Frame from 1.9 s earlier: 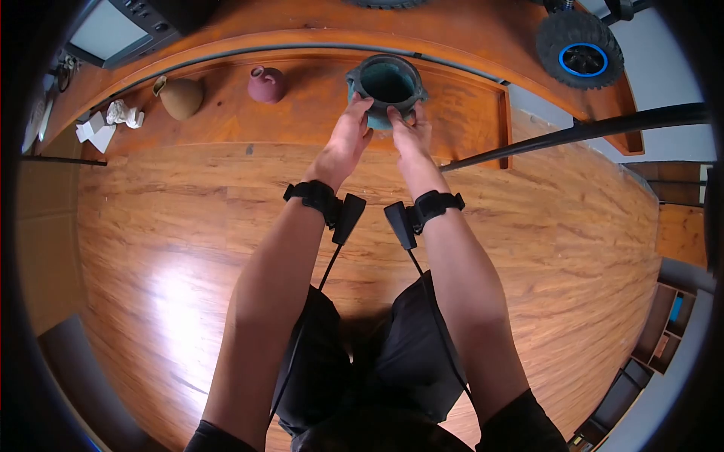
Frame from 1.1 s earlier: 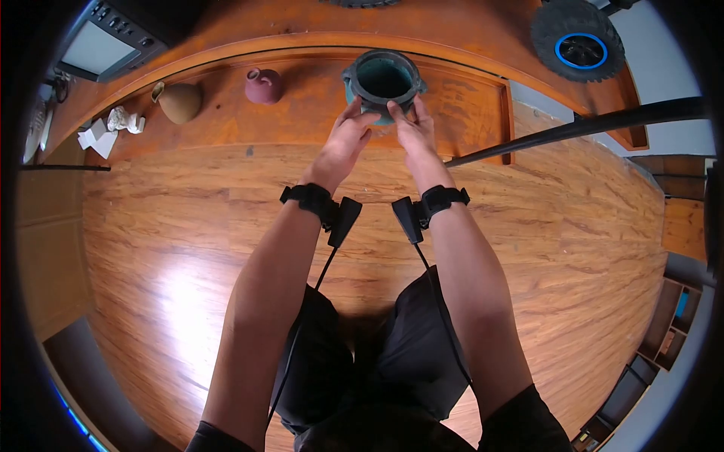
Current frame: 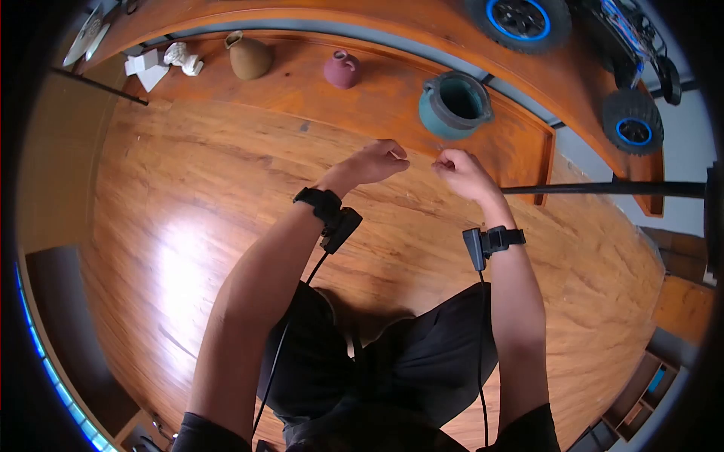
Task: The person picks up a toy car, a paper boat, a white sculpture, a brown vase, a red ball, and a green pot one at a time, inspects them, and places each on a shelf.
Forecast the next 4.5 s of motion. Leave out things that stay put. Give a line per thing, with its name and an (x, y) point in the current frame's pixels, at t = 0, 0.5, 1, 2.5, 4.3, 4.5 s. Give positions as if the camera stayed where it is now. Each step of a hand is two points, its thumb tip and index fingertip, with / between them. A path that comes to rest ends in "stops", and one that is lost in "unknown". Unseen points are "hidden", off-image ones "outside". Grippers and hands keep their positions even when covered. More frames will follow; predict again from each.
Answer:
left hand: (405, 162)/(400, 157) (324, 160)/(323, 155) (174, 267)/(185, 261) outside unknown
right hand: (436, 167)/(441, 169) (354, 160)/(362, 157) (201, 244)/(205, 238) unknown

